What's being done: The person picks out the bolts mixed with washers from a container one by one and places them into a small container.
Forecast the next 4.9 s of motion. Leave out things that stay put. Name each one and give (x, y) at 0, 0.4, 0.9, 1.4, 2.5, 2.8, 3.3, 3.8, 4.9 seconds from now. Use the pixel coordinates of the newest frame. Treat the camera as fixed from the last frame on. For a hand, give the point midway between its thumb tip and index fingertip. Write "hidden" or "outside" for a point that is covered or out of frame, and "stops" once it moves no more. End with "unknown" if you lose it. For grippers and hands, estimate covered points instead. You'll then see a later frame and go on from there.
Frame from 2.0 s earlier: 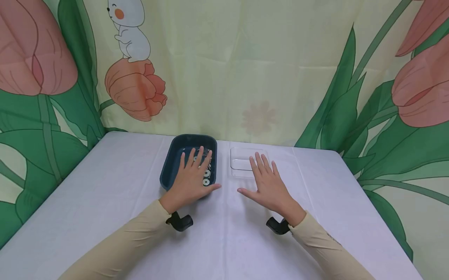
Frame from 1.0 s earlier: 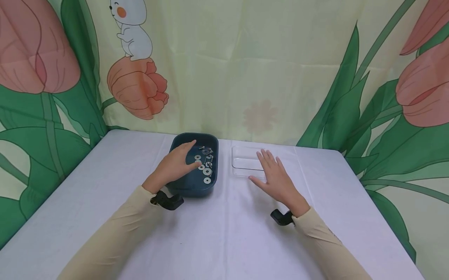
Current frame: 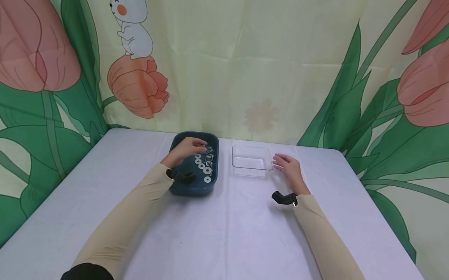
silver bolt: hidden hidden hidden hidden (215, 154) (226, 149) (242, 150) (244, 152) (243, 163)
left hand: (208, 147) (211, 157) (212, 172) (214, 173) (217, 154) (228, 148) (246, 148) (248, 151) (227, 147)

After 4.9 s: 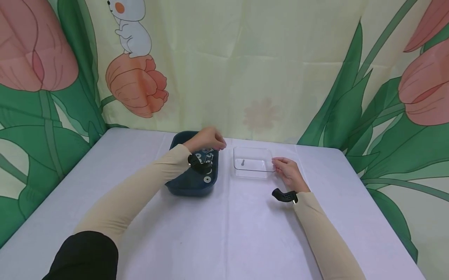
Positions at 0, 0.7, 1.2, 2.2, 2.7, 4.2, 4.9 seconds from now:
silver bolt: hidden hidden hidden (209, 163) (209, 163) (211, 155) (220, 146)
left hand: (228, 147) (216, 155) (214, 158) (212, 163) (211, 165) (212, 157) (220, 149)

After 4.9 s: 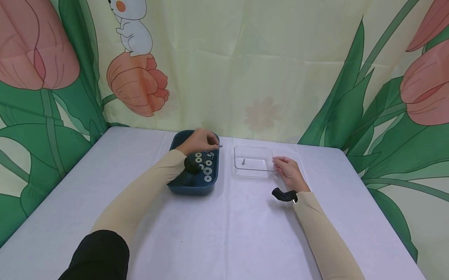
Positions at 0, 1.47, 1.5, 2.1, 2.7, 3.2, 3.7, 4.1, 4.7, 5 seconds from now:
silver bolt: (220, 145) (252, 158) (252, 158) (249, 172) stops
left hand: (221, 148) (256, 156) (256, 156) (257, 155) (246, 154) (230, 152) (214, 157) (210, 158) stops

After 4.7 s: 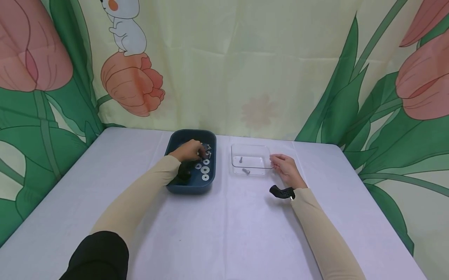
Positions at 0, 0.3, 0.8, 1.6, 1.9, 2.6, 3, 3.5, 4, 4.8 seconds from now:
silver bolt: hidden hidden hidden (201, 159) (202, 155) (211, 147) (219, 142) (234, 142) (247, 145) (252, 155)
left hand: (205, 159) (205, 159) (204, 161) (203, 161) (204, 158) (211, 148) (219, 143) (235, 143) (248, 147) (253, 154)

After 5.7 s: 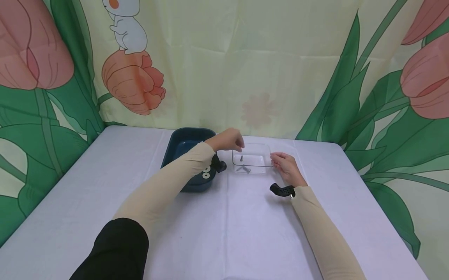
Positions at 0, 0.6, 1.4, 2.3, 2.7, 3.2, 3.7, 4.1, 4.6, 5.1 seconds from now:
silver bolt: hidden hidden hidden hidden hidden hidden hidden (209, 140) (211, 134) (226, 134)
left hand: (245, 150) (227, 147) (210, 148) (211, 152) (213, 152) (214, 151) (213, 145) (211, 140) (213, 134) (228, 134)

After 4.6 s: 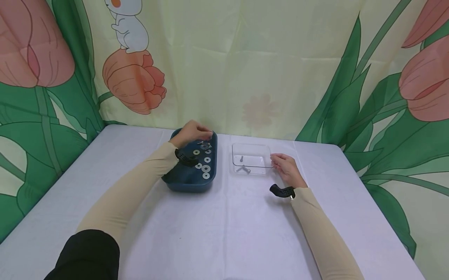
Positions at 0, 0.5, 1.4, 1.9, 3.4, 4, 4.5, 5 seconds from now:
silver bolt: (212, 134) (227, 134) (248, 145) (252, 153) (251, 170) stops
left hand: (214, 134) (229, 135) (250, 144) (256, 150) (249, 149) (228, 139) (213, 139) (208, 144)

